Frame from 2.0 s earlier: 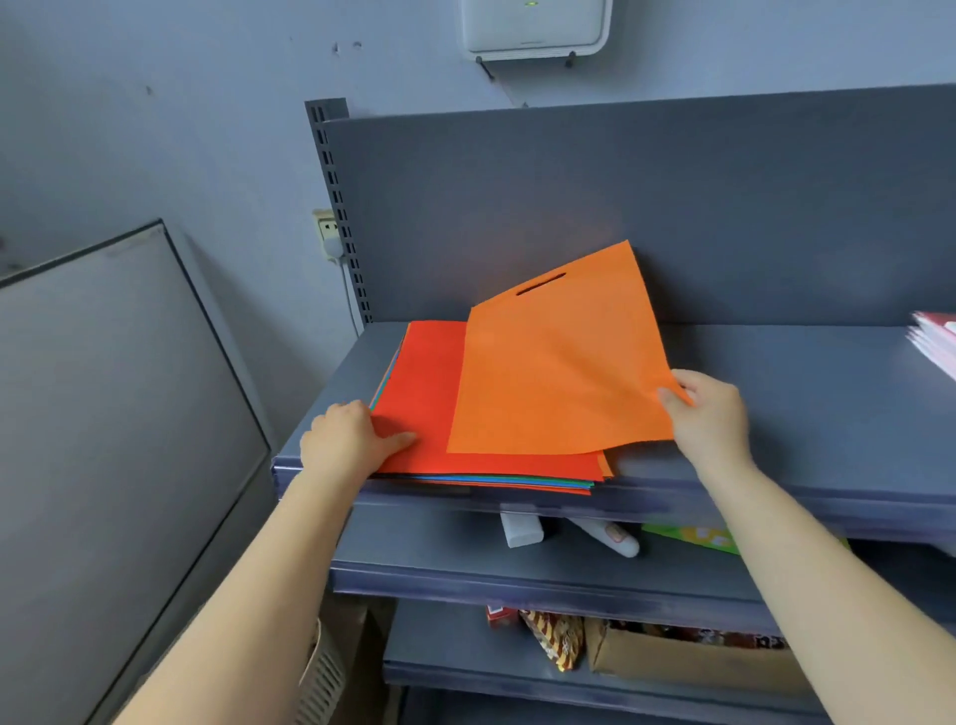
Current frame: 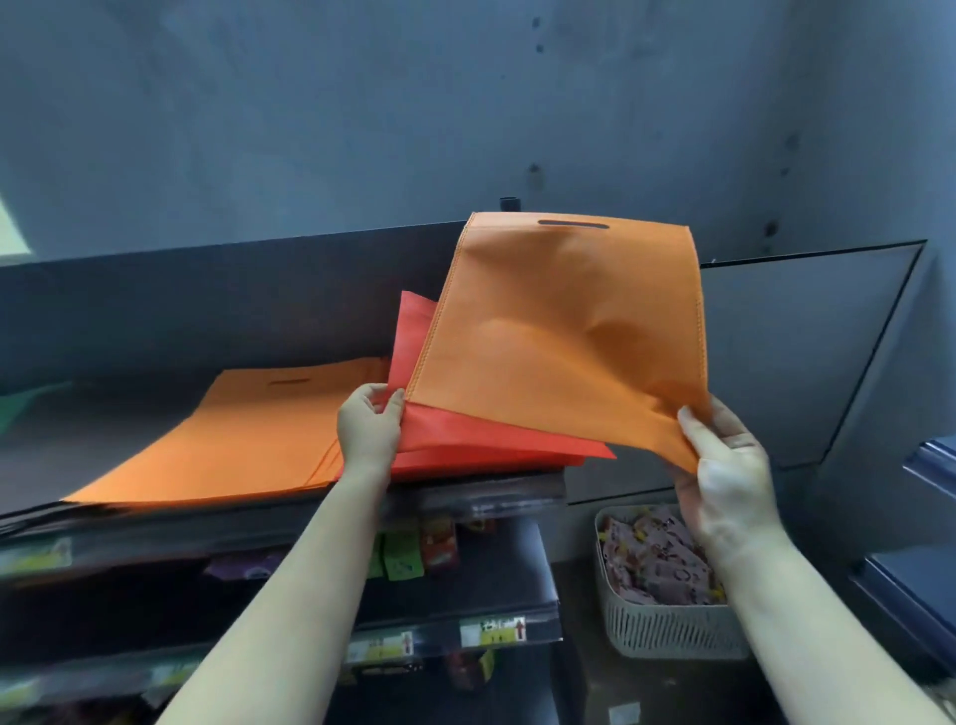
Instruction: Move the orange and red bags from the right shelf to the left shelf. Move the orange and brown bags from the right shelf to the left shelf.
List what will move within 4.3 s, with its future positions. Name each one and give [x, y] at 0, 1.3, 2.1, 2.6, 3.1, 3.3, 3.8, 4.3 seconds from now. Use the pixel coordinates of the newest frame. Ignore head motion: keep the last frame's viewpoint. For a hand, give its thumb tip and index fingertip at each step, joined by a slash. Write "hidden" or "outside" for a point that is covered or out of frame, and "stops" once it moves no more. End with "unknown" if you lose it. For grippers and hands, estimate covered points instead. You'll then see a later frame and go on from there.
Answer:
orange bag: [565, 329] [151, 469] stops
left hand: [401, 390]/[394, 393] [151, 458]/[139, 437] [544, 372]/[541, 337] outside/[935, 399] outside outside outside outside
right hand: [676, 405]/[678, 390] [312, 436]/[353, 397] [659, 399]/[694, 371] outside outside outside outside outside

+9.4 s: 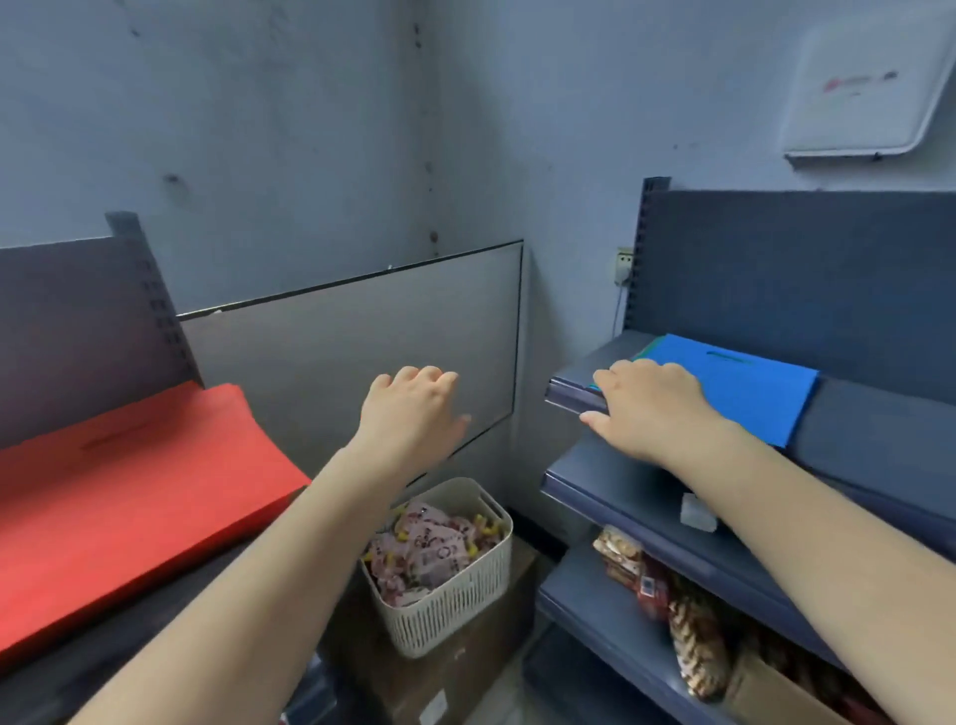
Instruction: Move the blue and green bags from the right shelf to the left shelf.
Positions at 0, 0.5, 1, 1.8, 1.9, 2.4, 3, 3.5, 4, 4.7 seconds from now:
blue bag: [732, 386] [732, 386] [732, 386] [742, 363] [743, 363] [727, 371] [724, 362] [715, 342] [567, 331] outside
green bag: hidden hidden [650, 332] [650, 332] [650, 332] [642, 335] [640, 322] [617, 311] [461, 312] hidden
left hand: [472, 407]/[458, 370] [637, 402]/[624, 383] [654, 391]/[642, 379] [631, 384]/[617, 372] [625, 385]/[614, 371] [625, 386]/[607, 379] [609, 349]/[610, 345] [550, 372]/[558, 360] [360, 418]/[382, 400] unknown
right hand: [575, 403]/[600, 382] [735, 413]/[759, 408] [763, 423]/[793, 443] [847, 422]/[841, 421] [848, 419]/[841, 417] [827, 419]/[823, 417] [819, 421]/[802, 408] [809, 417]/[797, 400] [661, 413]/[660, 394] [18, 675]/outside

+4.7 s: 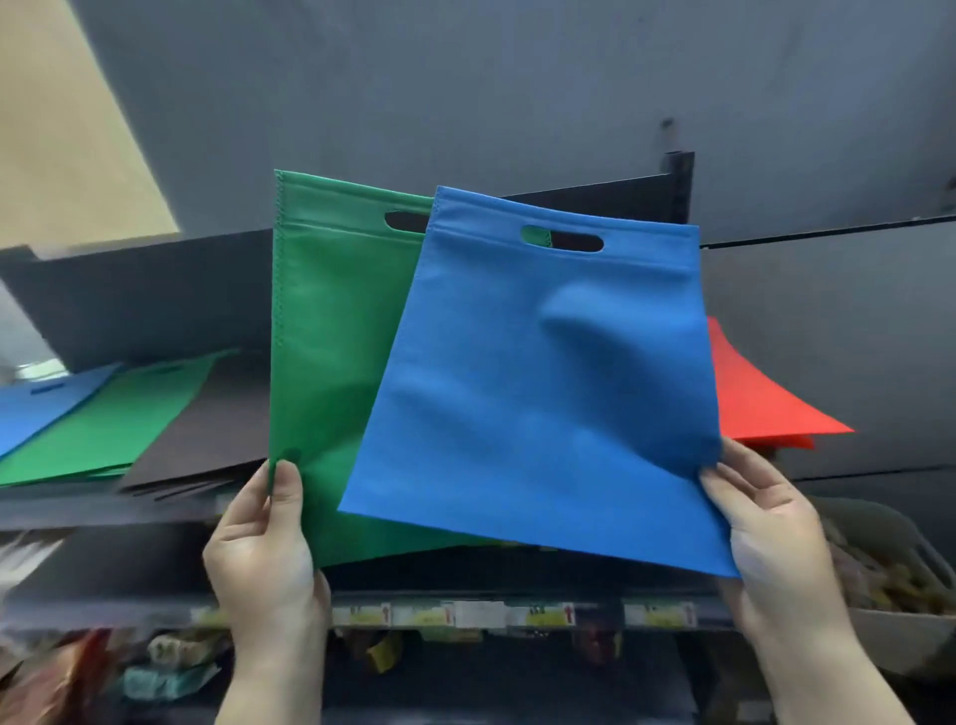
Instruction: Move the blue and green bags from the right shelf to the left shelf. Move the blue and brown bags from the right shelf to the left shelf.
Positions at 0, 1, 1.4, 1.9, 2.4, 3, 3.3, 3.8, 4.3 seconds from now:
blue bag: [550, 381] outside outside [137, 324] [176, 319] [97, 392] [116, 439] [101, 439] [101, 439]
green bag: [332, 366] outside outside outside outside outside stops
left hand: [287, 458]/[290, 447] outside outside outside outside outside outside outside [126, 408]/[144, 376]
right hand: [691, 468]/[690, 439] outside outside [42, 394]/[16, 370] [48, 377]/[25, 355] outside outside/[21, 413] [19, 425]/[60, 397] [152, 436]/[199, 392]

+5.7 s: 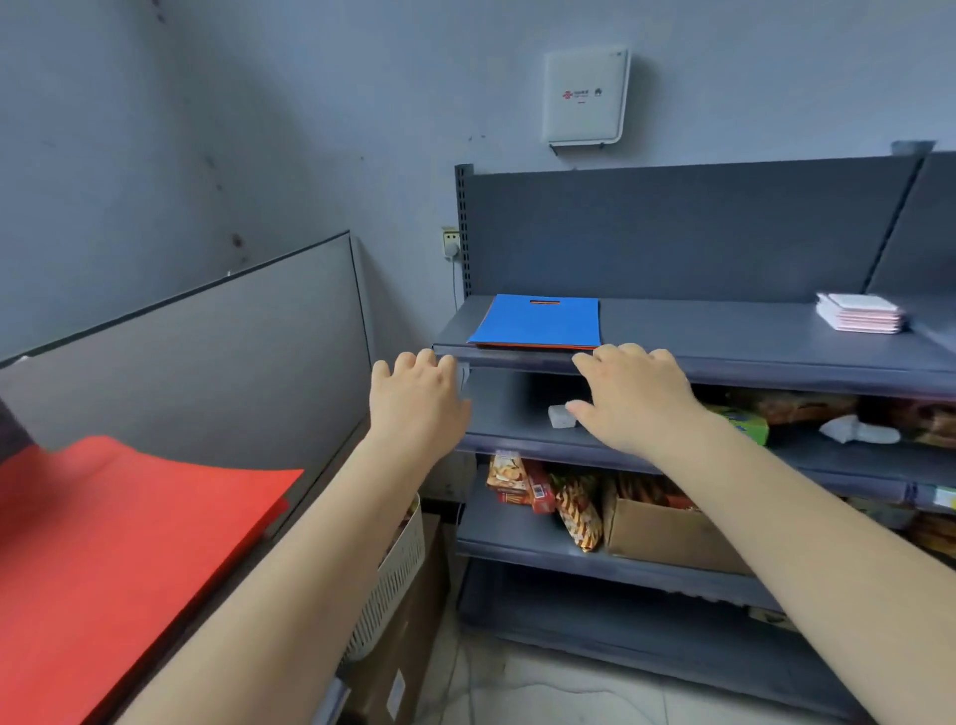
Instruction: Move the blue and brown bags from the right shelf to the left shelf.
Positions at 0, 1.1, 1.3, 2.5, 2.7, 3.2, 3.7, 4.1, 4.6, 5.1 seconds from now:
blue bag: [538, 321] [538, 321] [538, 321] [558, 263] [562, 262] [562, 272] [426, 320] [190, 492] hidden hidden
brown bag: hidden hidden hidden [490, 336] [480, 326] [402, 326] [204, 415] outside hidden hidden
left hand: [465, 389]/[444, 371] [525, 333]/[511, 333] [526, 332]/[515, 332] [482, 316]/[476, 325] [476, 306]/[475, 308] [430, 340]/[419, 335] [287, 437]/[280, 424] outside unknown
right hand: [561, 392]/[576, 359] [584, 331]/[602, 342] [585, 331]/[603, 341] [621, 310]/[615, 298] [618, 309]/[612, 295] [601, 315]/[596, 304] [481, 342]/[476, 331] [331, 450]/[316, 434] unknown

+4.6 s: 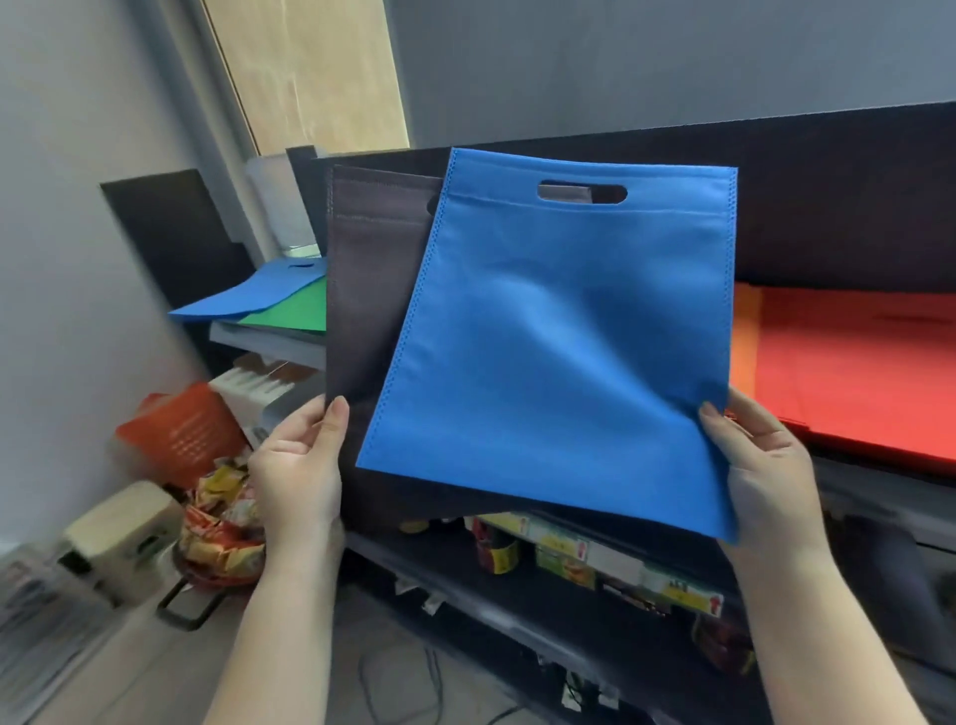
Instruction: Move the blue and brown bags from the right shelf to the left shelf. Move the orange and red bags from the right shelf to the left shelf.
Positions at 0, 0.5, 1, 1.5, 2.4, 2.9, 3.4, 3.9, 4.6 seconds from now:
blue bag: [565, 336] [515, 246] [497, 209] [394, 251] [203, 272] [206, 258] [201, 277] [201, 277] hidden
brown bag: [373, 321] [379, 338] [419, 316] [446, 319] stops
left hand: [339, 395]/[332, 389] [334, 300]/[337, 294] [349, 273]/[350, 275] [265, 255]/[299, 273] [124, 312]/[121, 312] [156, 277]/[152, 282] [214, 283]/[211, 274] [290, 264]/[294, 249] [570, 331]/[580, 289]
right hand: [695, 405]/[694, 380] [601, 289]/[593, 268] [573, 243]/[564, 220] [457, 269]/[448, 250] [275, 286]/[263, 276] [265, 272]/[263, 269] [289, 276]/[309, 262] [326, 273]/[356, 259] [661, 398]/[752, 371]

